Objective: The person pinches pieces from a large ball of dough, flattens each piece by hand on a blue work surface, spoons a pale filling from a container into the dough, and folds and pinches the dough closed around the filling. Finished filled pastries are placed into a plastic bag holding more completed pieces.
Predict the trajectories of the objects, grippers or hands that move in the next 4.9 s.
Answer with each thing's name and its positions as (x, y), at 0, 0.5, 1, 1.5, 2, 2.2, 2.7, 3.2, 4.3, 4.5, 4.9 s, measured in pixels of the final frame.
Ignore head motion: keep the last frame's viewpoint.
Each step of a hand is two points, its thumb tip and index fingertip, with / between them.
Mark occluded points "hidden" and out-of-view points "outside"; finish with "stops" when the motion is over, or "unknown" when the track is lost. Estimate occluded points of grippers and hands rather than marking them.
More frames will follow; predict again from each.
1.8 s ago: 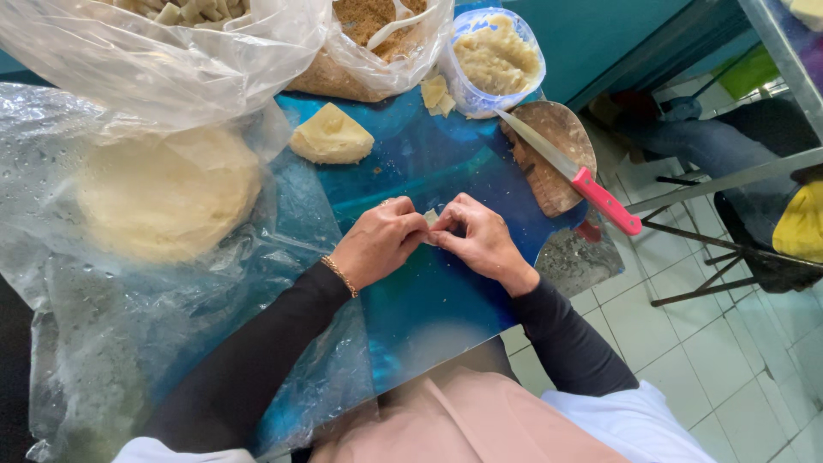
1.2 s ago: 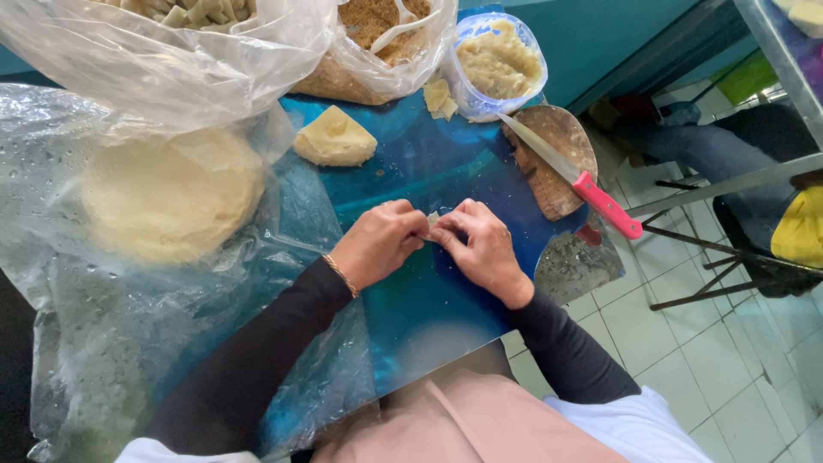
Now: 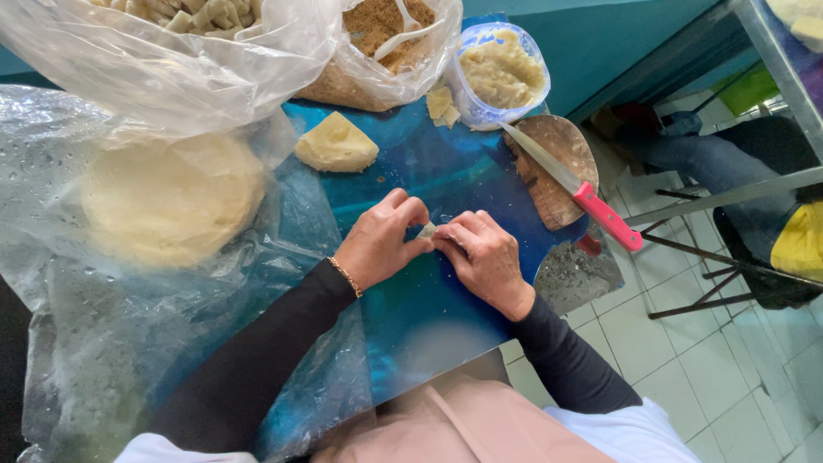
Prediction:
small filled pastry wrapper (first): (430, 233) (428, 234) (422, 211) hidden hidden hidden hidden hidden hidden hidden hidden
small filled pastry wrapper (second): hidden hidden hidden hidden hidden hidden (341, 130) (343, 129) (361, 110) (396, 107) (416, 242)
left hand: (427, 247)/(421, 234) (425, 246)/(421, 236) (406, 191)/(410, 188) (397, 175)/(402, 170) (311, 120)/(314, 110) (311, 119)/(316, 112) (322, 136)/(325, 115) (340, 132)/(337, 130) (335, 128)/(331, 131) (332, 128)/(322, 127) (395, 189)/(388, 183)
right hand: (437, 240)/(440, 236) (436, 239)/(441, 233) (424, 234)/(424, 196) outside (352, 152)/(351, 136) (354, 136)/(355, 131) (353, 130)/(353, 120) (362, 131)/(361, 121) (381, 95)/(378, 95) (422, 97)/(417, 94) (426, 264)/(425, 247)

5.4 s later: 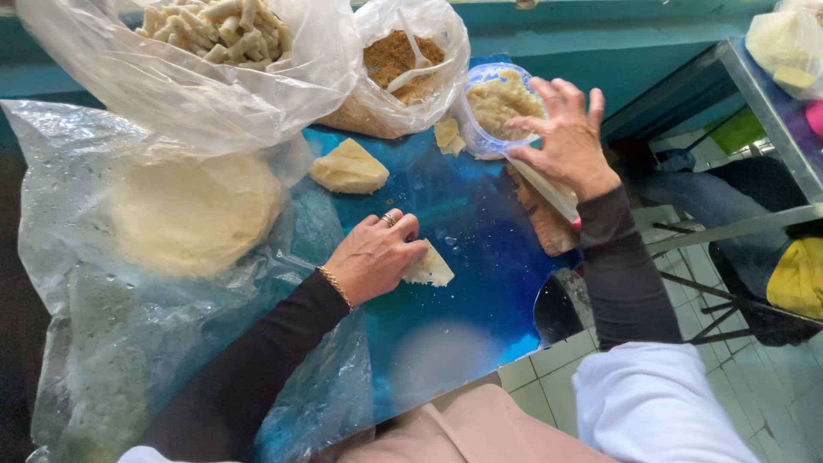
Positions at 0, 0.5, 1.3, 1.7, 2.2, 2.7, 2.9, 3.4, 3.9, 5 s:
white plastic spoon: (413, 73) (413, 73) (413, 73) (413, 73) (413, 73) (413, 73) (413, 73) (405, 77) (415, 70) (441, 255)
left hand: (402, 263)/(412, 256) (407, 259)/(413, 257) (400, 253)/(397, 255) (398, 266)/(409, 270) (393, 264)/(407, 267) (393, 263)/(406, 265) (392, 263)/(406, 265) (396, 267)/(407, 269) (399, 266)/(408, 271) (417, 272)/(420, 267)
right hand: (508, 161)/(509, 134) (503, 143)/(499, 128) (489, 165)/(497, 140) (466, 249)/(431, 239) (463, 234)/(434, 225) (470, 254)/(439, 248) (483, 245)/(459, 242) (420, 63)/(418, 65) (421, 62)/(425, 67) (450, 258)/(450, 253)

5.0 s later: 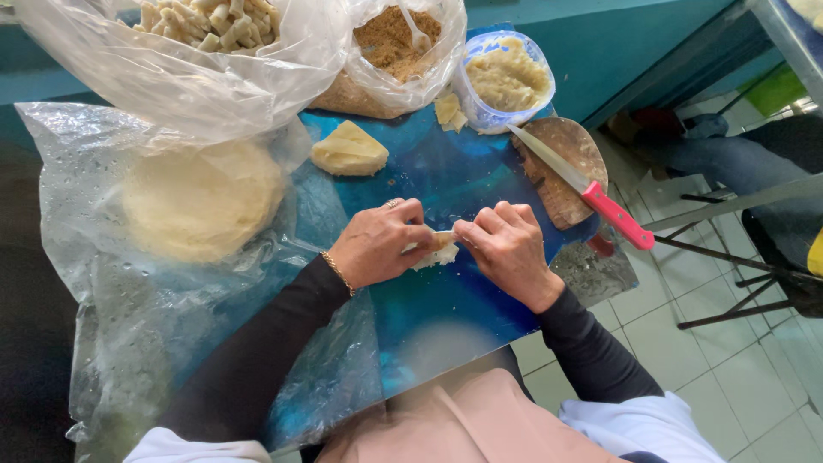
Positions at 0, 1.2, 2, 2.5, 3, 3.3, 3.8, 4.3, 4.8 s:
small filled pastry wrapper (second): (437, 250) (438, 251) (438, 249) (441, 248) (426, 248) (428, 248) (427, 244) (425, 236) (425, 236)
white plastic spoon: (447, 234) (416, 38) (400, 67) stops
left hand: (426, 252)/(429, 247) (427, 260)/(416, 253) (428, 260)/(419, 252) (436, 258)/(424, 251) (404, 259)/(393, 256) (412, 259)/(407, 247) (415, 271)/(423, 258) (419, 248)/(417, 244) (420, 236)/(410, 227)
right hand: (458, 236)/(457, 231) (429, 28)/(429, 37) (430, 109)/(426, 89) (460, 250)/(468, 241) (452, 252)/(457, 241) (449, 260)/(453, 243) (438, 275)/(434, 249) (433, 252)/(438, 245) (437, 261)/(433, 249)

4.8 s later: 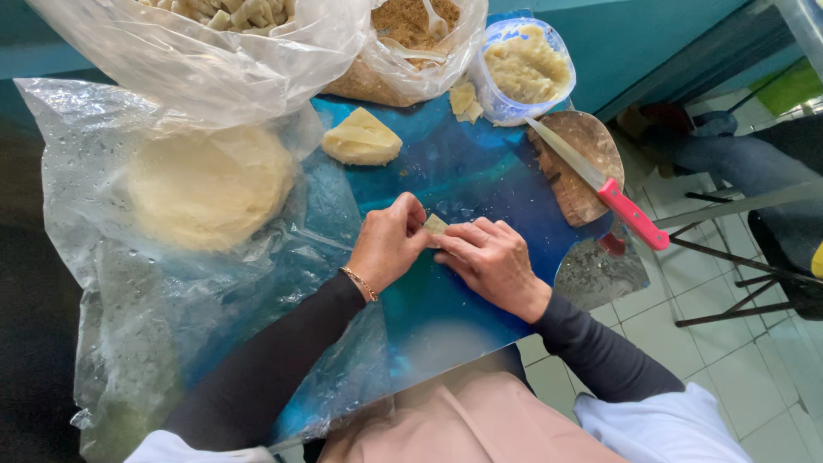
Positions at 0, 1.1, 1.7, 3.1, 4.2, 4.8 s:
left hand: (429, 228)/(418, 219) (430, 236)/(429, 232) (425, 232)/(428, 227) (386, 198)/(393, 179) (421, 234)/(428, 220) (427, 258)/(426, 250)
right hand: (446, 255)/(442, 242) (442, 230)/(446, 220) (441, 227)/(443, 216) unknown

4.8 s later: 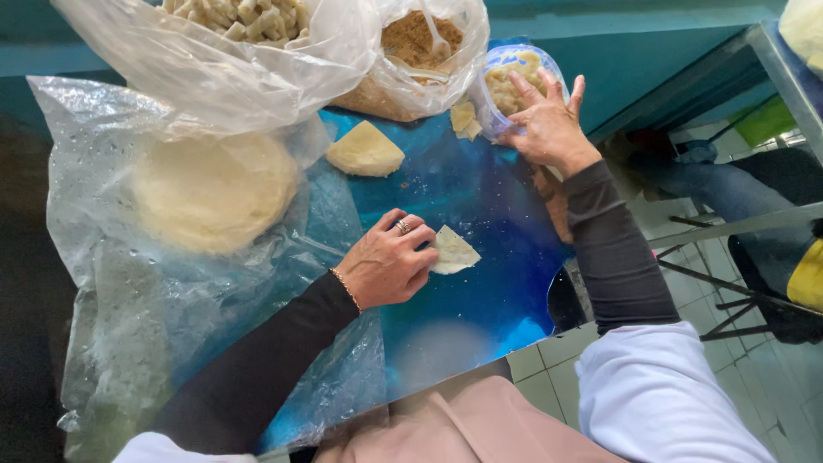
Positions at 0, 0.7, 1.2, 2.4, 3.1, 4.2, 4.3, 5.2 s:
white plastic spoon: (420, 73) (420, 73) (420, 73) (420, 73) (420, 73) hidden hidden (412, 50)
right hand: (496, 142)/(505, 126) (497, 162)/(501, 148) (480, 232)/(452, 215) (430, 32)/(428, 23) (440, 32)/(449, 40) (452, 17)/(456, 19) (449, 30)/(454, 33) (423, 48)/(423, 50)

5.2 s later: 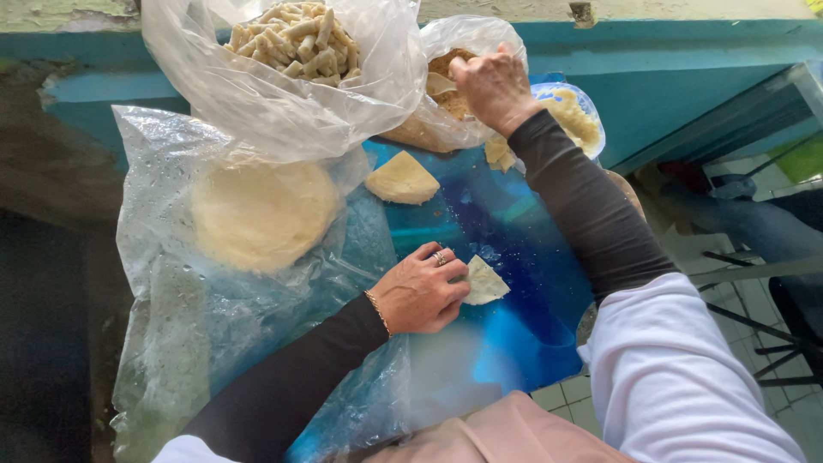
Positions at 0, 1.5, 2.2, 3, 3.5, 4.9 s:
white plastic spoon: (449, 85) (505, 282) (506, 291) (486, 91) (475, 102) (475, 102)
left hand: (453, 303)/(452, 297) (450, 302)/(471, 283) (451, 300)/(459, 290) (449, 283)/(441, 280) (458, 289)/(452, 282) (459, 285)/(457, 280)
right hand: (458, 82)/(458, 83) (539, 300)/(520, 284) (547, 317)/(526, 299) (494, 67)/(502, 71) (511, 254)/(513, 252) (472, 284)/(477, 276)

